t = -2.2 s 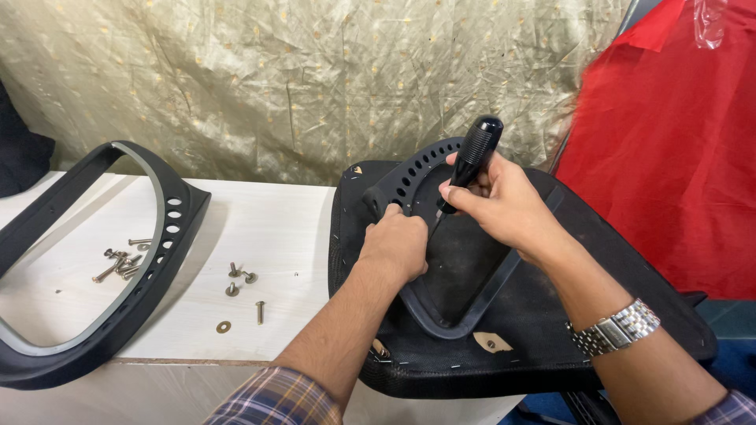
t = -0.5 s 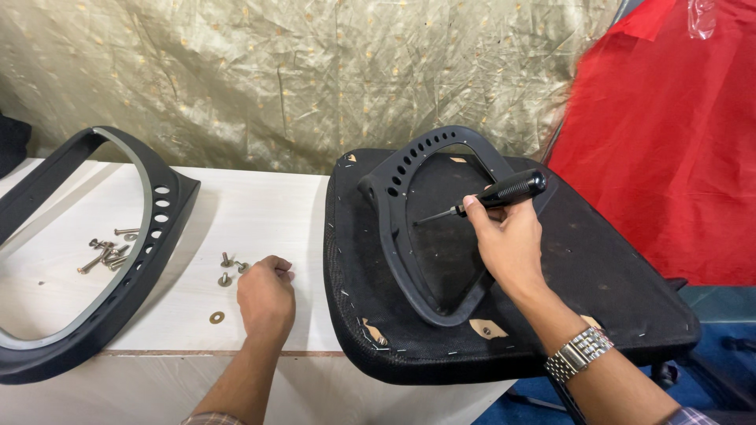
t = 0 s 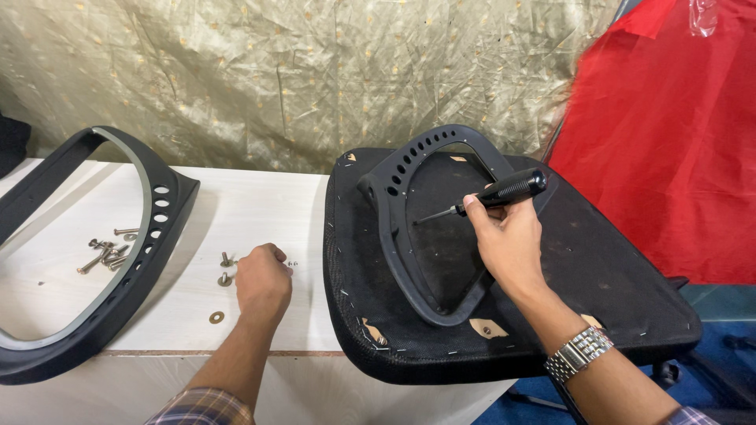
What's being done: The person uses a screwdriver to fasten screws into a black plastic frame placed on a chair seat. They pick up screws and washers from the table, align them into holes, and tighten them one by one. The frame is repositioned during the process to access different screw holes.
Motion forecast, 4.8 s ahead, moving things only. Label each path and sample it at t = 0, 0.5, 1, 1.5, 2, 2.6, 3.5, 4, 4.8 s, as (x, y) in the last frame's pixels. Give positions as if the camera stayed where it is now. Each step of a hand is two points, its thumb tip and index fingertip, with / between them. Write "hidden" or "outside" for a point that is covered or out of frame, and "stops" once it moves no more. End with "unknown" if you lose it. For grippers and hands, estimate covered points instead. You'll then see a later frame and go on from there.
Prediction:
black-handled screwdriver: (494, 195) (493, 193) (505, 195) (524, 202) (528, 183) (471, 148) (472, 150) (472, 150) (465, 154)
black plastic armrest frame: (393, 188) (393, 185) (388, 198) (394, 199) (386, 208) (389, 208) (390, 207) (391, 209) (386, 192)
left hand: (282, 269)/(280, 261) (394, 195)/(384, 220) (417, 243)/(409, 254) (377, 199)/(376, 206) (395, 238)/(393, 238) (407, 242)/(403, 243) (405, 241)/(405, 240) (405, 242)/(404, 242) (415, 245)/(419, 232)
right hand: (468, 199)/(484, 195) (467, 197)/(484, 197) (483, 194)/(494, 192) (506, 198)/(518, 203) (510, 184)/(517, 183) (449, 165)/(465, 146) (450, 164)/(465, 156) (451, 169)/(465, 159) (448, 175)/(460, 164)

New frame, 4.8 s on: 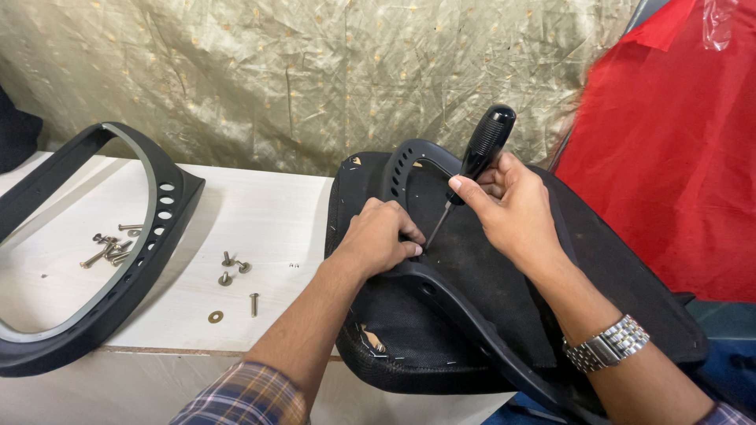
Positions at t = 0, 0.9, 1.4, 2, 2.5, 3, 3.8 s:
black-handled screwdriver: (475, 162) (473, 166) (477, 169) (474, 168) (462, 162) (454, 164) (474, 162)
right hand: (457, 182)/(470, 171) (450, 189)/(449, 175) (445, 193)/(449, 173) (448, 193)/(448, 164) (448, 189)/(441, 172) (441, 187)/(435, 168) (441, 188)/(446, 181)

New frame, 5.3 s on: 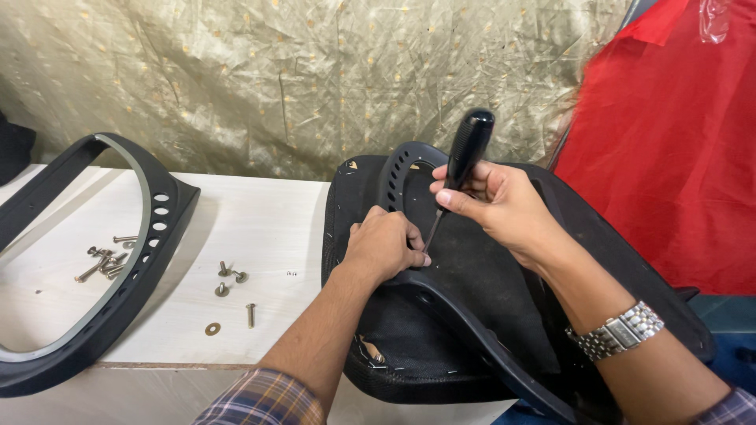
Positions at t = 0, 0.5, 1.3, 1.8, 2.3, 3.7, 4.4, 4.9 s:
right hand: (441, 197)/(435, 177) (441, 192)/(440, 172) (438, 198)/(438, 175) (443, 193)/(441, 164) (443, 193)/(438, 171) (442, 185)/(443, 168) (438, 187)/(440, 164) (451, 185)/(493, 119)

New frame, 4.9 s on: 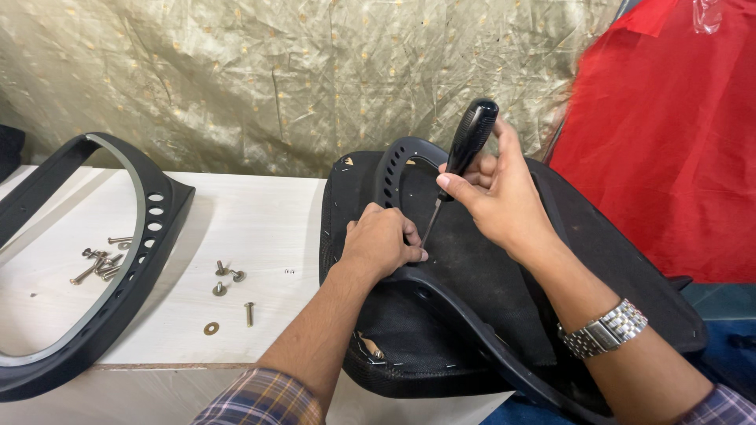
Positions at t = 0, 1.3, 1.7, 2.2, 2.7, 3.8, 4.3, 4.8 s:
black-handled screwdriver: (461, 157) (478, 173) (489, 189) (490, 189) (490, 187) (486, 176) (482, 180) (480, 181)
right hand: (446, 180)/(486, 113) (483, 141)/(502, 118) (512, 141)/(512, 124) (514, 141)/(512, 130) (499, 144)/(520, 129) (511, 124)/(514, 119) (504, 138)/(505, 121) (499, 129)/(494, 118)

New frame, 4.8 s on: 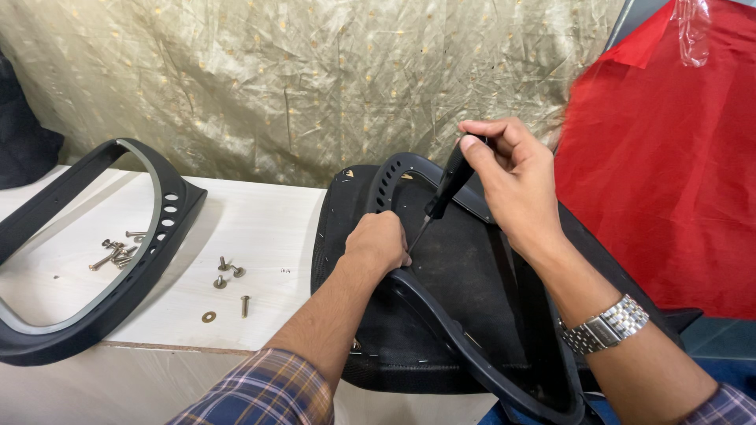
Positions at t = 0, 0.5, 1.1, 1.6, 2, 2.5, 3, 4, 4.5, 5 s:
left hand: (405, 264)/(402, 254) (391, 256)/(404, 253) (394, 254)/(404, 255) (393, 253)/(404, 254) (392, 254)/(404, 255) (394, 252)/(403, 253) (394, 254)/(403, 253) stops
right hand: (465, 139)/(462, 130) (452, 146)/(457, 131) (487, 139)/(478, 129) (488, 134)/(483, 131) (483, 137)/(479, 127) (476, 134)/(474, 126) (472, 144)/(477, 138) (488, 143)/(479, 120) (469, 143)/(468, 118) (478, 143)/(476, 126)

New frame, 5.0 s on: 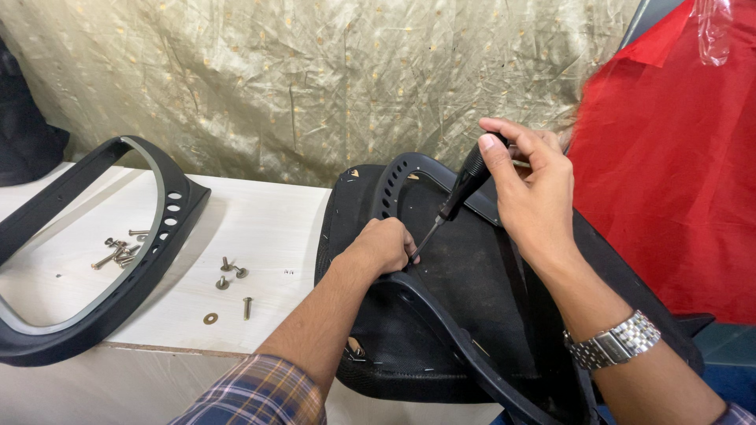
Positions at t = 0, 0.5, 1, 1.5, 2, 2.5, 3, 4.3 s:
black-handled screwdriver: (464, 187) (463, 186) (461, 188) (465, 189) (473, 187) (500, 208) (501, 223) (487, 232)
left hand: (398, 260)/(416, 261) (398, 259)/(414, 258) (389, 253)/(370, 208) (405, 244)/(405, 248) (403, 249)/(401, 257) (404, 265)/(411, 269) (408, 265)/(410, 261) (414, 270)/(420, 251)
right hand: (489, 144)/(487, 126) (491, 141)/(486, 118) (495, 143)/(478, 130) (481, 159)/(486, 132) (498, 153)/(501, 131) (533, 173)/(540, 156) (539, 197)/(549, 190) (523, 214)/(534, 209)

